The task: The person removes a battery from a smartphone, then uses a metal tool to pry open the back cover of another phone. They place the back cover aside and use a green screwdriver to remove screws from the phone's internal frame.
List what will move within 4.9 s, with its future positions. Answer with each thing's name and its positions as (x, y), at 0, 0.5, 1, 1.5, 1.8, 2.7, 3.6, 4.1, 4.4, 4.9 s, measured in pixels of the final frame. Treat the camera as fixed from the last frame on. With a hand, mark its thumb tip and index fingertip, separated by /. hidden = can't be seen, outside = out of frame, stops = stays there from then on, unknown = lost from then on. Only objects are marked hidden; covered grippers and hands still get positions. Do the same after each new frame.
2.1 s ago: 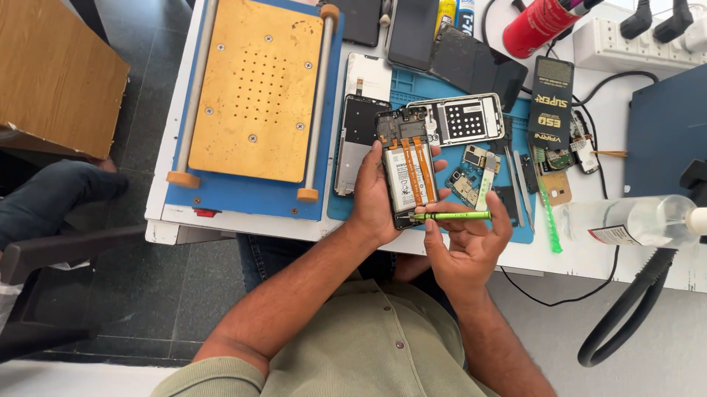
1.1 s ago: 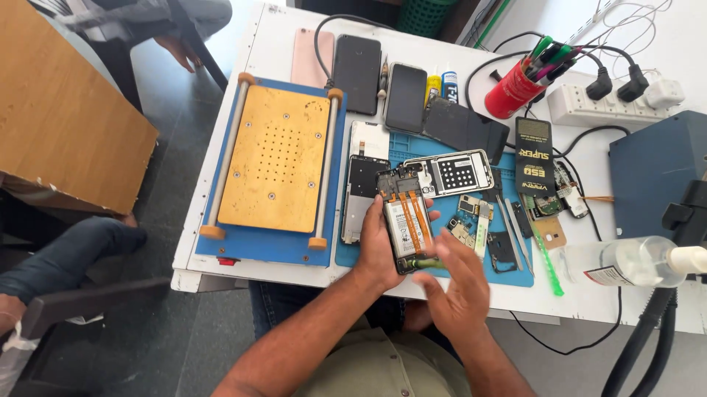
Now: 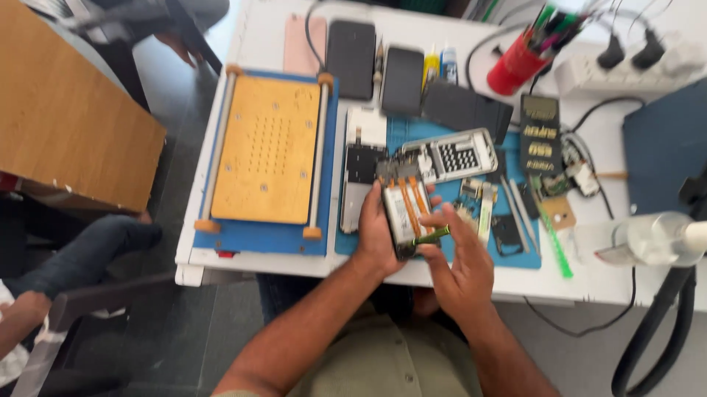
green screwdriver: (429, 237) (433, 243) (465, 233) (450, 243) (439, 234) (445, 229) (447, 232) (477, 228) (475, 229) (462, 237)
right hand: (429, 243)/(443, 212) (425, 248)/(448, 215) (448, 241)/(507, 203) (436, 249)/(470, 220) (432, 249)/(452, 215) (438, 240)/(455, 204) (441, 241)/(459, 209) (461, 238)/(518, 199) (459, 239)/(511, 201) (444, 247)/(482, 218)

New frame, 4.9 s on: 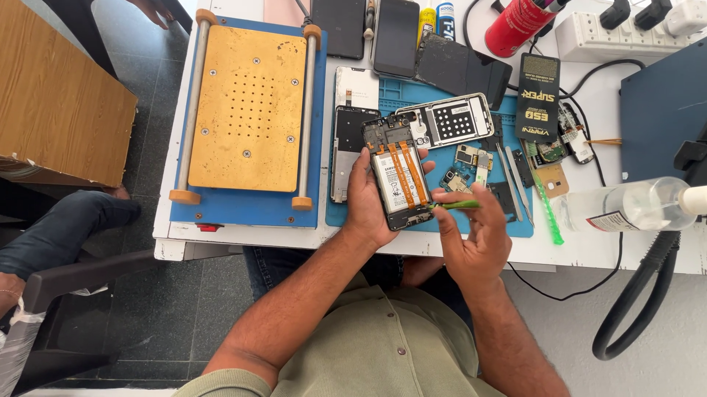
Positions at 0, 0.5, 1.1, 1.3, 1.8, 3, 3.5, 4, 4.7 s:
green screwdriver: (455, 205) (448, 203) (455, 198) (453, 199) (454, 200) (480, 191) (475, 191) (454, 194) (459, 190)
right hand: (436, 216)/(477, 185) (449, 209)/(462, 179) (450, 200)/(465, 167) (446, 201)/(465, 170) (447, 202)/(465, 164) (463, 197)/(536, 163) (459, 199)/(521, 163) (442, 196)/(465, 168) (450, 191)/(473, 157)

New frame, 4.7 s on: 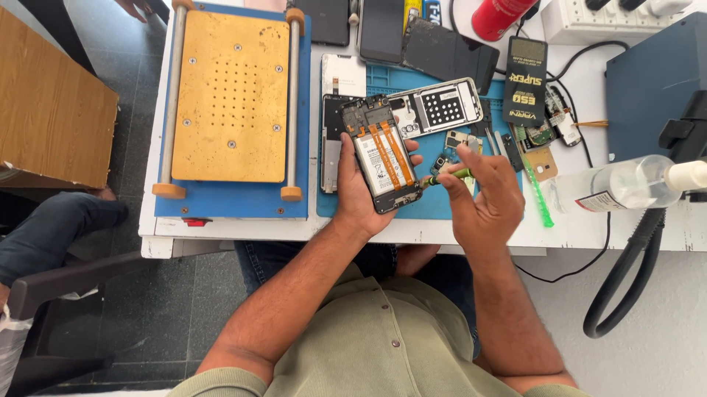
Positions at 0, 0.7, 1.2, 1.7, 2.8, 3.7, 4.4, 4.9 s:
green screwdriver: (449, 176) (447, 175) (450, 174) (455, 174) (430, 196) (405, 206) (414, 208) (408, 204)
right hand: (440, 177)/(462, 142) (442, 177)/(458, 148) (443, 176)/(470, 137) (436, 179)/(490, 134) (408, 204)/(453, 168) (398, 212)/(404, 192) (405, 211)/(419, 182) (404, 214)/(425, 179)

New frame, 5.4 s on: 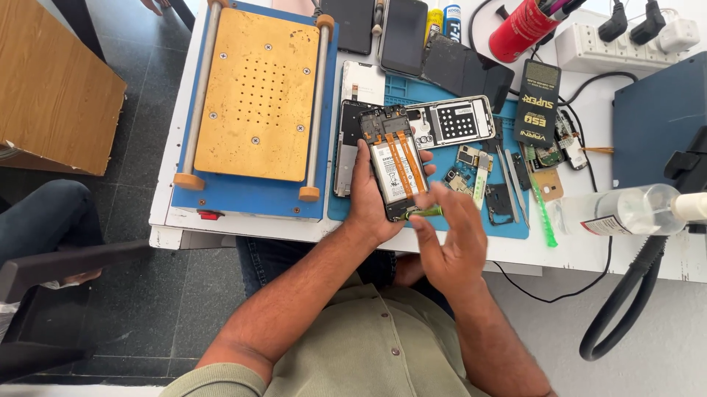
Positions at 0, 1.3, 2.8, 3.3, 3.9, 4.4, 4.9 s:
green screwdriver: (424, 213) (458, 203) (440, 202) (451, 203) stops
right hand: (420, 219)/(441, 186) (433, 214)/(509, 178) (437, 208)/(457, 171) (433, 209)/(476, 174) (436, 211)/(476, 176) stops

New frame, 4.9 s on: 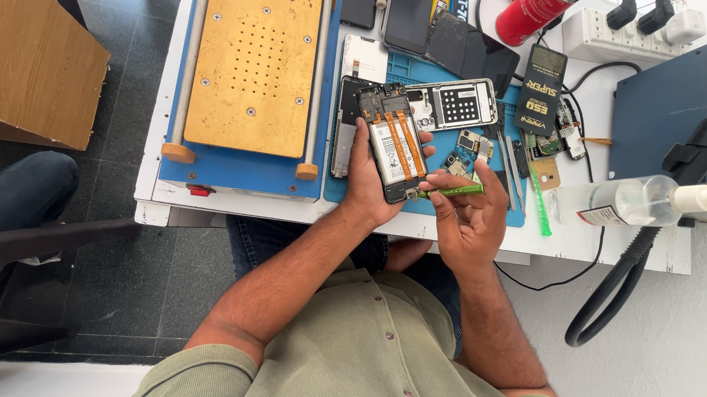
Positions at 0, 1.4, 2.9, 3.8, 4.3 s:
right hand: (437, 197)/(479, 163) (436, 199)/(462, 165) (430, 203)/(450, 166) (435, 198)/(477, 152) (427, 195)/(498, 150)

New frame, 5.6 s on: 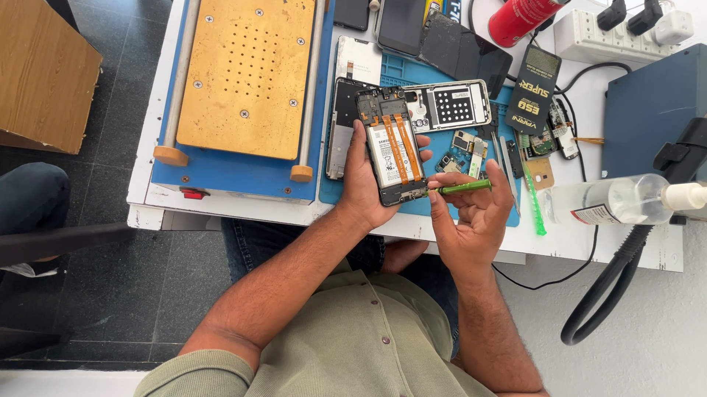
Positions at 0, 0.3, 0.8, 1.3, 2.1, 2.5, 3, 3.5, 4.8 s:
green screwdriver: (458, 187) (449, 197) (453, 188) (450, 189) (450, 185) (452, 189) (451, 187) (457, 177) (454, 171)
right hand: (434, 194)/(489, 161) (429, 198)/(469, 178) (453, 195)/(479, 162) (450, 190)/(468, 160) (449, 191)/(478, 151) (447, 193)/(478, 155) (438, 194)/(479, 157) (435, 190)/(499, 147) (425, 185)/(432, 164)

